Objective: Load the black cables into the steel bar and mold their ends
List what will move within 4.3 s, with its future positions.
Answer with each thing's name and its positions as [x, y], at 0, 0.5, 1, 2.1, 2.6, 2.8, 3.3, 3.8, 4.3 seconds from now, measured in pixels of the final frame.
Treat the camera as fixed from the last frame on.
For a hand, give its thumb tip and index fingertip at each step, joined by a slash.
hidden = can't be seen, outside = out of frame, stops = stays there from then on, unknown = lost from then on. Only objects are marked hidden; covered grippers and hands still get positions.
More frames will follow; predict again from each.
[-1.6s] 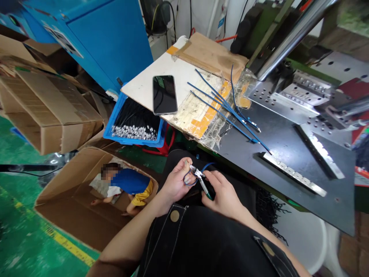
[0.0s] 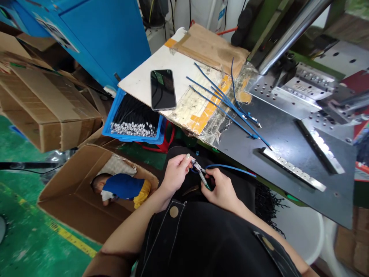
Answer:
green-handled cutting pliers: [202, 175] [201, 173] [198, 174] [223, 175] [225, 181] [209, 177] [208, 181] [206, 181] [205, 179]
blue cable with metal plug: [212, 165] [193, 165] [191, 165] hidden hidden hidden hidden hidden hidden
blue cable with metal plug: [223, 112] [223, 112] [223, 112] [220, 105] [183, 142] [193, 150] [191, 167] [190, 168] [193, 166]
left hand: [193, 155]/[194, 162] [189, 154]/[192, 159] [189, 152]/[193, 157] [268, 136]/[268, 137] [191, 173]/[193, 167] [192, 166]/[190, 159] [195, 167]/[194, 162] [194, 168]/[195, 164] [198, 165]/[194, 160]
right hand: [204, 183]/[205, 174] [200, 182]/[202, 175] [197, 186]/[200, 175] [222, 185]/[222, 164] [222, 199]/[217, 164] [214, 192]/[208, 163] [213, 195]/[205, 166] [212, 195]/[202, 169] [210, 193]/[205, 165]

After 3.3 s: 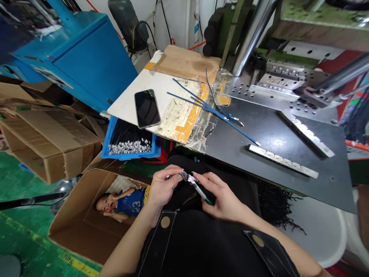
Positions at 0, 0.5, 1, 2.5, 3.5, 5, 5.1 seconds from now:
blue cable with metal plug: [183, 176] [183, 178] [185, 175] [186, 174] [188, 171] [189, 180] [189, 178]
right hand: [206, 201]/[192, 174] [206, 201]/[191, 177] [204, 199]/[193, 172] [206, 192]/[194, 173] [204, 193]/[197, 168] [207, 203]/[190, 189] [207, 201]/[191, 181]

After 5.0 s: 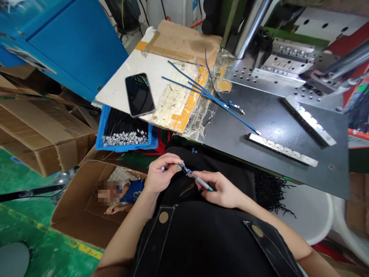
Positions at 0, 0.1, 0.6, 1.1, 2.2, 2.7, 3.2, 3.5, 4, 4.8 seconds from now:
green-handled cutting pliers: [199, 181] [198, 179] [195, 176] [196, 179] [197, 182] [197, 177] [196, 172] [196, 172] [194, 173] [195, 177]
blue cable with metal plug: [186, 170] [186, 168] [183, 165] [186, 170] [184, 171] [185, 167] [185, 158] stops
left hand: [181, 165]/[182, 163] [182, 165]/[182, 161] [183, 164]/[179, 160] [183, 164]/[182, 161] [179, 167]/[180, 165] [181, 162]/[181, 166] [177, 160]/[178, 156] [179, 163]/[180, 157] [178, 165]/[180, 158] [174, 168]/[177, 161]
right hand: [205, 193]/[187, 179] [204, 191]/[188, 172] [202, 184]/[192, 164] [200, 188]/[185, 173] [200, 192]/[186, 184] [203, 187]/[189, 168] [201, 183]/[195, 157] [200, 183]/[196, 157] [199, 186]/[196, 157] [202, 188]/[190, 169]

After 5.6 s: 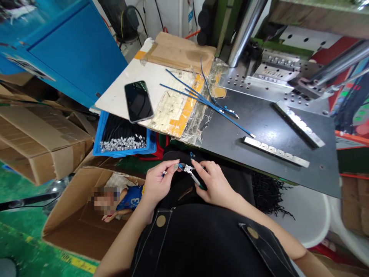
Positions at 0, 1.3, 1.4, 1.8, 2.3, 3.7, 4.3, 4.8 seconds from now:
green-handled cutting pliers: [193, 175] [197, 175] [198, 174] [199, 168] [195, 169] [192, 175] [191, 176] [194, 171]
blue cable with metal plug: [181, 166] [179, 177] [182, 188] [181, 191] [185, 178] [183, 182] [183, 186] [188, 174]
left hand: [175, 166]/[179, 161] [180, 154]/[180, 160] [181, 156]/[181, 161] [177, 155]/[180, 155] [179, 157]/[180, 152] [179, 160]/[181, 166] [179, 162]/[179, 169] [176, 156]/[176, 160]
right hand: [198, 183]/[192, 161] [198, 187]/[193, 184] [204, 186]/[192, 182] [203, 178]/[199, 156] [200, 177]/[197, 155] [199, 182]/[189, 165] [199, 180]/[189, 167] [201, 179]/[196, 158]

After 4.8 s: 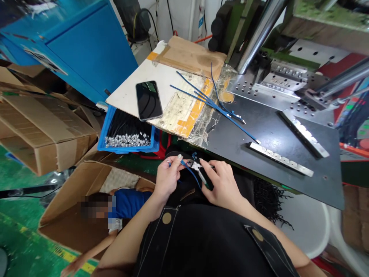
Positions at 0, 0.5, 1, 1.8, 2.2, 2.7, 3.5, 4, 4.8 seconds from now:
green-handled cutting pliers: [199, 172] [194, 175] [194, 175] [195, 175] [196, 174] [193, 174] [200, 171] [212, 188] [198, 177]
blue cable with metal plug: [193, 175] [185, 165] [185, 165] [186, 165] [188, 164] [186, 166] [185, 193] [188, 195] [190, 164]
right hand: [205, 181]/[202, 160] [198, 184]/[195, 162] [198, 182]/[194, 162] [196, 183]/[190, 169] [197, 183]/[188, 174] [192, 182]/[188, 163] [200, 181]/[194, 178] [221, 199]/[205, 194] [197, 188]/[195, 166]

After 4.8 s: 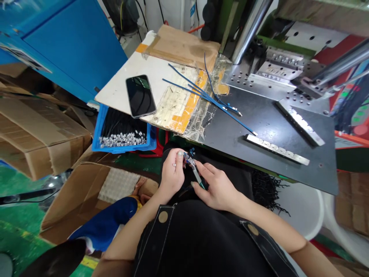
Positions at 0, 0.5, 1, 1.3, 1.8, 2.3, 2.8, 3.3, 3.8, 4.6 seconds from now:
green-handled cutting pliers: [195, 172] [209, 178] [205, 173] [202, 169] [197, 169] [199, 175] [210, 165] [202, 169] [197, 170] [193, 174]
blue cable with metal plug: [186, 160] [190, 185] [192, 186] [178, 166] [181, 179] [186, 189] [187, 190] [187, 190] [187, 190] hidden
left hand: [181, 153]/[185, 156] [188, 164]/[185, 173] [187, 163]/[185, 168] [181, 155]/[184, 158] [184, 157]/[185, 157] [183, 161]/[181, 171] [181, 162]/[182, 171] [183, 160]/[187, 153] [181, 158]/[185, 155] [182, 165]/[181, 164]
right hand: [195, 183]/[191, 161] [213, 190]/[199, 182] [209, 186]/[194, 168] [207, 180]/[197, 156] [202, 175]/[195, 156] [202, 186]/[190, 172] [215, 179]/[196, 171] [200, 182]/[192, 162] [204, 188]/[191, 174] [199, 192]/[192, 159]

